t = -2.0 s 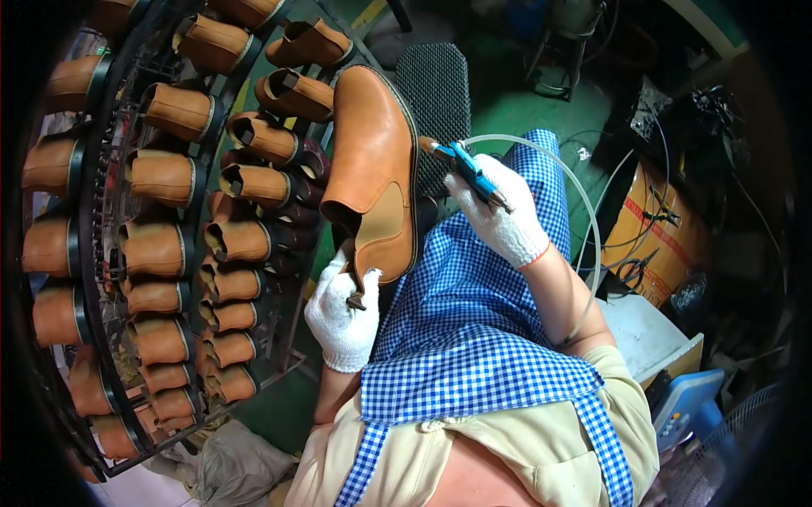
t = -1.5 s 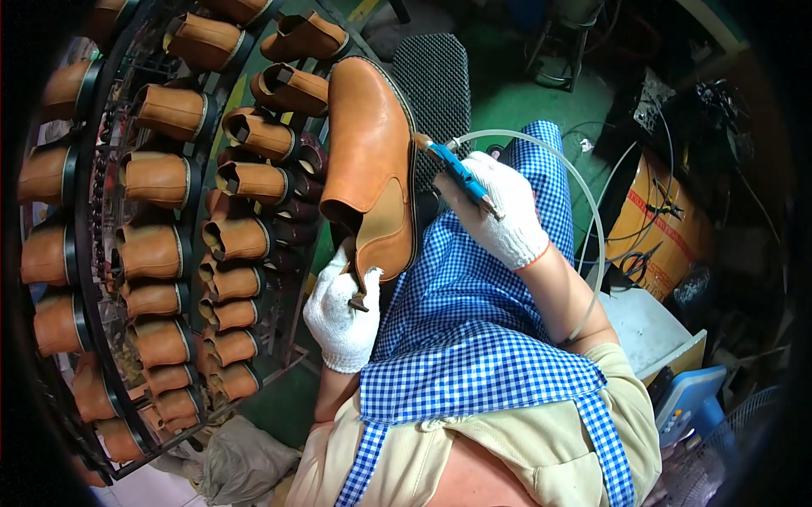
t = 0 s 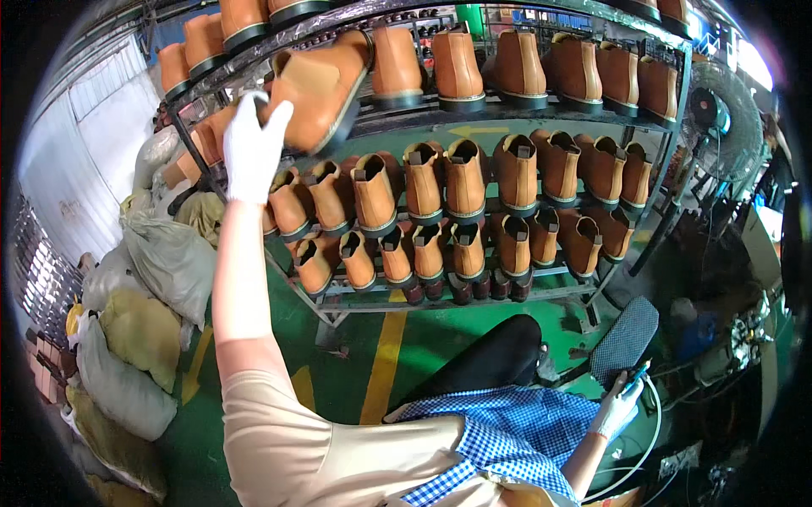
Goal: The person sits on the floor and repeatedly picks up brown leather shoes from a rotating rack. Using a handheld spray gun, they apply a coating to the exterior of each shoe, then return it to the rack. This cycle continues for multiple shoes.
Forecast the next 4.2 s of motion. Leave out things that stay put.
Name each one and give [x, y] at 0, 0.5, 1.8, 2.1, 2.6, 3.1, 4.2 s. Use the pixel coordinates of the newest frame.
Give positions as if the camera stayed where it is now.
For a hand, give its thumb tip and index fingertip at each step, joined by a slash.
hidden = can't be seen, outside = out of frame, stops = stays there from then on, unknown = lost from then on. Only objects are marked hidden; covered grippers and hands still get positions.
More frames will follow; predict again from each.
brown leather boot: [317, 93] [327, 98] [339, 101] hidden hidden hidden hidden
brown leather boot: hidden [266, 90] [327, 304] [564, 318] [633, 343] [616, 335] [630, 355]
blue spray gun with hose: [634, 378] [631, 381] [624, 385] [618, 385] [607, 404] [602, 407] [591, 434]
black mesh swivel pad: [624, 340] [624, 340] [624, 340] [624, 340] [624, 340] [615, 354] [621, 364]
left hand: [275, 102]/[254, 99] [308, 91]/[286, 71] [278, 366]/[265, 332] [515, 332]/[511, 312] [595, 369]/[599, 349] [566, 353]/[586, 338] [592, 362]/[613, 371]
right hand: [613, 372]/[620, 377] [621, 379]/[626, 382] [616, 378]/[630, 371] [609, 376]/[618, 373] [596, 401]/[609, 401] [594, 401]/[594, 406] [582, 428]/[583, 434]

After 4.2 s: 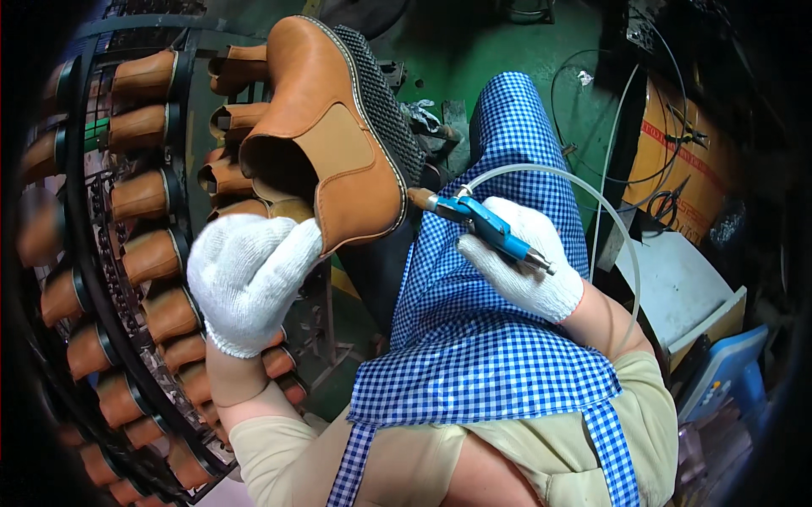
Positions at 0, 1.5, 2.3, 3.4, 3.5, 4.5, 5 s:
brown leather boot: [324, 142] [332, 87] [328, 117] [342, 110] [347, 105] [374, 69] [360, 82]
blue spray gun with hose: [482, 226] [456, 97] [451, 156] [544, 218] [553, 217] [466, 62] [443, 99]
black mesh swivel pad: [384, 112] [388, 117] [396, 102] [400, 80] [405, 75] [373, 154] [374, 149]
left hand: [300, 256]/[314, 230] outside [326, 251]/[314, 233] [403, 198]/[414, 151] [417, 187]/[420, 136] [394, 1]/outside outside
right hand: [454, 249]/[472, 243] [426, 105]/[437, 104] [430, 169]/[439, 161] [525, 237]/[541, 221] [531, 233]/[549, 219] [437, 72]/[448, 76] [413, 108]/[426, 111]

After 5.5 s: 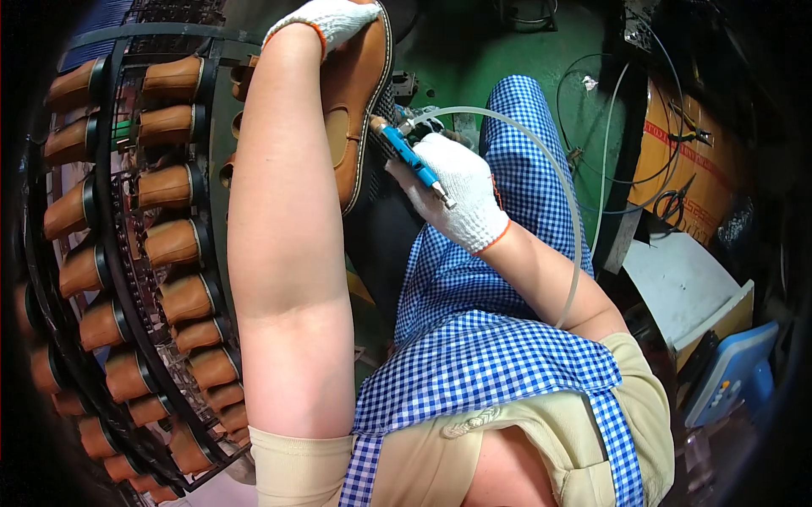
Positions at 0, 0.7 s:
brown leather boot: [355, 108] [331, 114]
blue spray gun with hose: [410, 157] [463, 128]
left hand: [369, 16]/[333, 22] [322, 17]/[308, 22]
right hand: [393, 170]/[409, 163] [448, 138]/[454, 130]

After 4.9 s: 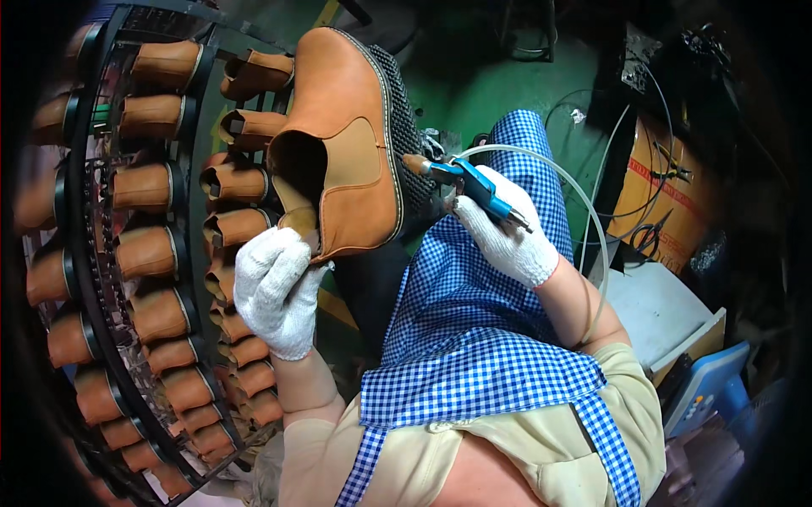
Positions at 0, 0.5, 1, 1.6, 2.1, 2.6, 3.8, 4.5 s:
brown leather boot: [339, 150] [336, 151] [347, 154] [401, 150] [429, 106] [361, 122] [356, 147] [374, 141]
blue spray gun with hose: [472, 189] [460, 190] [481, 237] [522, 247] [540, 175] [495, 125] [481, 224] [551, 244]
black mesh swivel pad: [403, 129] [402, 130] [410, 131] [431, 117] [413, 138] [399, 154] [412, 129] [428, 100]
left hand: [330, 263]/[304, 245] [319, 265]/[300, 245] [320, 266]/[328, 237] [374, 184]/[382, 164] [434, 69]/[419, 48] outside/[361, 3] [346, 262]/[359, 236] [434, 201]/[460, 132]
right hand: [447, 206]/[457, 200] [430, 206]/[442, 201] [453, 257]/[470, 251] [491, 258]/[509, 258] [510, 181]/[515, 177] [461, 128]/[475, 133] [459, 239]/[475, 234] [529, 261]/[548, 253]

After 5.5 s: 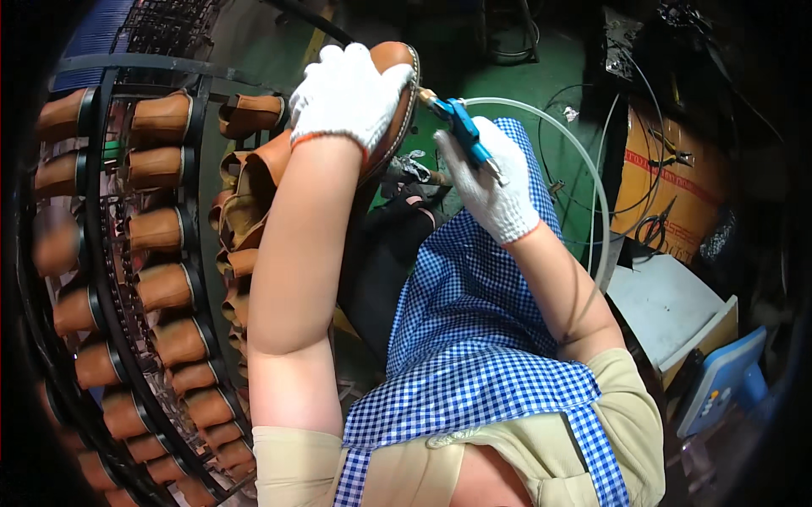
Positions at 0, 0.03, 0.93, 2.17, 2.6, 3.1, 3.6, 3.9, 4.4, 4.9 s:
brown leather boot: [378, 114] [377, 115] [343, 150] [287, 260] [222, 478] [178, 441] [179, 441] [179, 441] hidden hidden
brown leather boot: hidden hidden hidden [180, 493] [182, 485] [183, 479] [184, 474] [179, 487] [203, 492] [289, 134]
blue spray gun with hose: [464, 131] [459, 131] [394, 207] [466, 116] [465, 65] [474, 70] [452, 85] [453, 88] [434, 103] [418, 112]
black mesh swivel pad: hidden hidden [370, 184] [340, 146] stops
left hand: [405, 74]/[355, 62] [401, 70]/[352, 59] [343, 63]/[322, 72] [260, 324]/[245, 331] [258, 504]/outside [172, 460]/[170, 469] [189, 462]/[191, 466] [194, 473]/[192, 481] [284, 501]/outside [273, 208]/[252, 205]
right hand: [440, 141]/[450, 139] [434, 141]/[446, 140] [382, 218]/[392, 211] [433, 120]/[431, 125] [448, 74]/[449, 60] [459, 80]/[463, 48] [435, 94]/[442, 82] [433, 101]/[444, 79] [420, 115]/[435, 102] [391, 133]/[412, 120]

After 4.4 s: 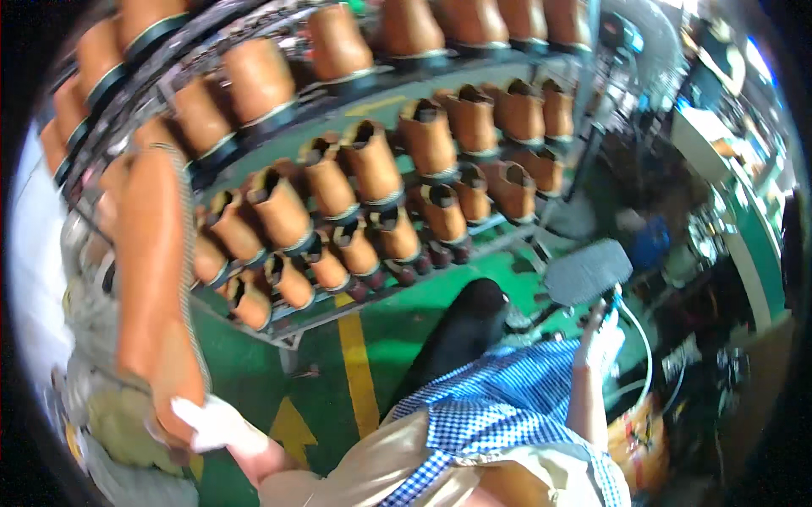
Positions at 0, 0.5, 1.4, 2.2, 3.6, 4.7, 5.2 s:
brown leather boot: [159, 285] [578, 238] [615, 267] [617, 278] [596, 270] [587, 267] [597, 276]
blue spray gun with hose: [610, 308] [599, 302] [597, 333] [589, 348] [631, 332] [595, 327] [596, 340]
black mesh swivel pad: [587, 271] [587, 271] [621, 291] [629, 296] [636, 303] [589, 296] [602, 298]
left hand: [171, 383]/[159, 391] [533, 251]/[521, 229] [538, 294]/[568, 284] [550, 291]/[581, 292] [650, 261]/[652, 245] [496, 291]/[510, 273] [511, 307]/[534, 304]
right hand: [603, 306]/[606, 307] [582, 295]/[590, 301] [589, 330]/[587, 332] [582, 344]/[580, 349] [624, 323]/[622, 329] [584, 319]/[589, 326] [584, 335]/[588, 341]

